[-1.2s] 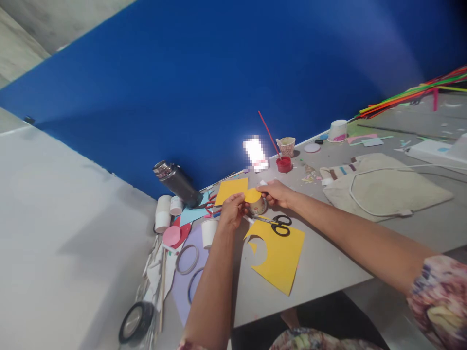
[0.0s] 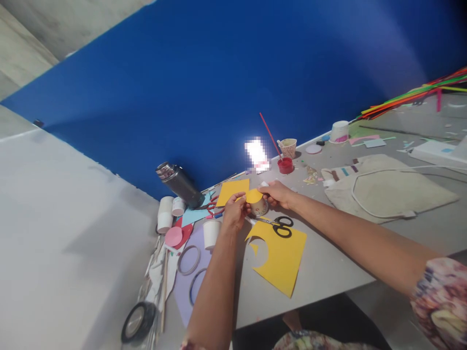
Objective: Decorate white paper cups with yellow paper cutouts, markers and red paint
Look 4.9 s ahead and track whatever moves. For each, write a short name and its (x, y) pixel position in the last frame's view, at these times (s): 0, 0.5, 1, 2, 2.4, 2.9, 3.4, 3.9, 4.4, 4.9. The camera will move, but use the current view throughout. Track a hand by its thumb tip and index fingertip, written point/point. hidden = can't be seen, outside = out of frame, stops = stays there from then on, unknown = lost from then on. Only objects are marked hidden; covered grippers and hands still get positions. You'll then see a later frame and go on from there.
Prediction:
left hand: (249, 194)/(244, 194) (250, 195)/(248, 192) (250, 196)/(248, 191) (248, 195)/(251, 190) (254, 197)/(251, 190) (256, 200)/(252, 191) (258, 203)/(253, 191) (256, 203)/(253, 190) (252, 198)/(251, 191) (252, 200)/(250, 190)
right hand: (255, 188)/(256, 192) (255, 189)/(255, 191) (254, 188)/(254, 191) (257, 189)/(254, 191) (257, 189)/(255, 191) (262, 188)/(260, 188) (260, 204)/(264, 199) (260, 193)/(260, 189) (257, 197)/(258, 191) (257, 197)/(253, 189)

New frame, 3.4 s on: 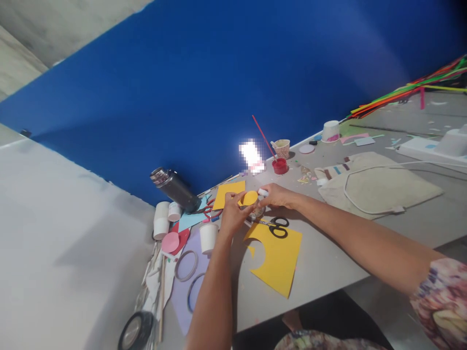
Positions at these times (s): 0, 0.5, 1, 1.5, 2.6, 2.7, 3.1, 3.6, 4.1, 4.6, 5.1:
right hand: (256, 206)/(259, 200) (256, 195)/(256, 191) (252, 199)/(253, 193) (253, 199)/(248, 191) stops

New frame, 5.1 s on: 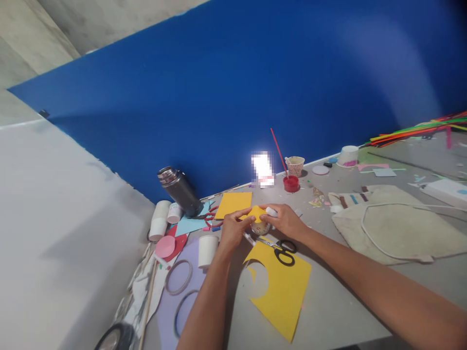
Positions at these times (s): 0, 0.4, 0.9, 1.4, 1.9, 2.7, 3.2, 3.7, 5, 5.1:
white glue stick: (271, 212) (272, 209) (277, 203) (279, 202) (280, 201) stops
left hand: (254, 216)/(252, 208) (255, 217)/(253, 209) (255, 217)/(252, 208) (248, 211)/(249, 207) (259, 203)/(260, 194) (269, 206)/(268, 214) (269, 207)/(270, 214) (266, 207)/(269, 209) (259, 223)/(241, 200) (257, 222)/(239, 200)
right hand: (260, 215)/(256, 209) (262, 214)/(258, 206) (266, 208)/(265, 205) (271, 205)/(272, 210) (271, 204)/(276, 210) (274, 202)/(279, 207) stops

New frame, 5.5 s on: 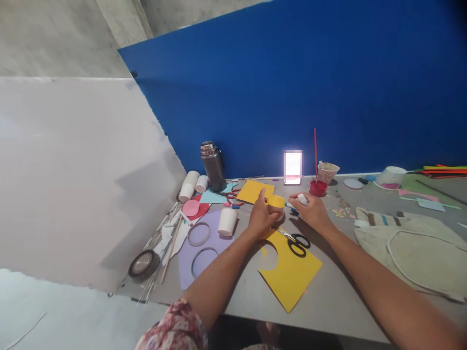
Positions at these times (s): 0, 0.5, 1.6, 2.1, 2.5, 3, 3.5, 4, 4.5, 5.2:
yellow paper circle: (277, 201) (274, 201) (274, 202) (275, 202) (277, 200) (275, 200) (276, 202) (275, 202) (267, 192) (218, 175)
white paper cup with marker drawings: (277, 214) (277, 214) (277, 214) (277, 214) (277, 214) (277, 214) (277, 214) (275, 214) (273, 205) (222, 187)
white glue stick: (303, 199) (293, 199) (290, 201) (290, 202) (290, 201) (289, 202) (297, 199) (302, 200) (303, 201) (301, 204)
left hand: (279, 215)/(266, 189) (273, 201)/(274, 192) (270, 194)/(264, 205) (269, 198)/(275, 196) (275, 200)/(278, 195) (274, 203)/(276, 195) (276, 204)/(276, 193) (277, 216)/(271, 189) (273, 205)/(263, 186) (224, 187)/(216, 172)
right hand: (291, 198)/(290, 200) (280, 199)/(279, 194) (278, 202)/(276, 199) (278, 202)/(276, 198) (278, 202)/(275, 198) (279, 203)/(277, 196) (286, 197)/(284, 194) (293, 199)/(291, 203) (293, 200)/(292, 204) unknown

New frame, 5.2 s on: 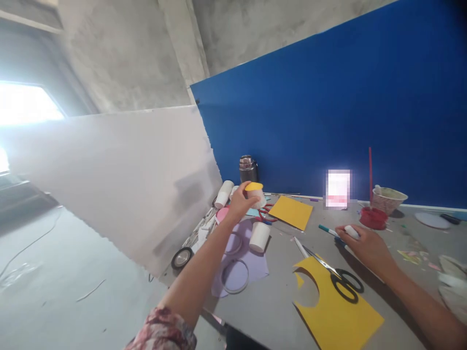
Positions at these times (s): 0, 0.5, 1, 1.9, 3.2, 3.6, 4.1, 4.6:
yellow paper circle: (254, 187) (209, 190) (225, 191) (237, 199) (287, 216) (289, 221) stops
white paper cup with marker drawings: (257, 198) (212, 200) (229, 200) (238, 207) (306, 231) (309, 233) (306, 233) (305, 243)
white glue stick: (349, 232) (347, 235) (346, 238) (345, 240) (338, 239) (342, 236) (340, 236) (335, 228)
left hand: (259, 199)/(252, 183) (217, 198)/(209, 188) (234, 199)/(226, 190) (240, 209)/(236, 192) (303, 222)/(300, 220) (288, 213)/(296, 215) (281, 211)/(293, 216) (303, 231)/(299, 225)

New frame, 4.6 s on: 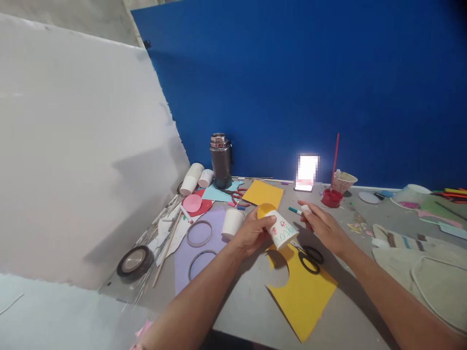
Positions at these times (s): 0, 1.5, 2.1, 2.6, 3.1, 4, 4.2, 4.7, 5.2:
yellow paper circle: (265, 211) (275, 217) (276, 219) (278, 219) (282, 217) (272, 218) (277, 220) (277, 224) (278, 228)
white paper cup with marker drawings: (281, 229) (302, 288) (302, 288) (350, 348) (338, 314) stops
white glue stick: (306, 211) (287, 215) (292, 218) (295, 220) (296, 218) (290, 219) (286, 220) stops
left hand: (280, 218)/(274, 211) (286, 219)/(292, 220) (281, 207)/(281, 210) outside/(377, 323) (291, 219)/(283, 198) (280, 226)/(278, 211) (287, 222)/(288, 216) (282, 215)/(284, 219) (288, 226)/(292, 222)
right hand: (303, 209)/(296, 204) (282, 214)/(281, 214) (282, 214)/(281, 220) (286, 212)/(283, 220) (290, 212)/(286, 215) (285, 215)/(283, 217) (282, 218)/(281, 216) (284, 216)/(286, 220) (282, 220)/(281, 220)

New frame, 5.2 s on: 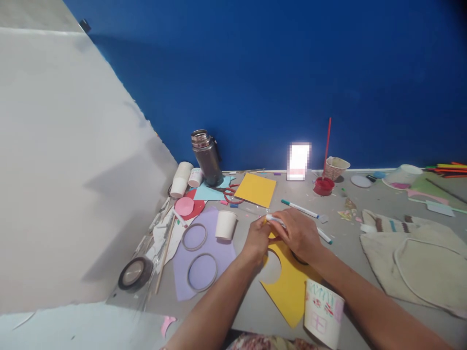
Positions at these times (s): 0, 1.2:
left hand: (278, 226)/(282, 221) (270, 216)/(273, 218)

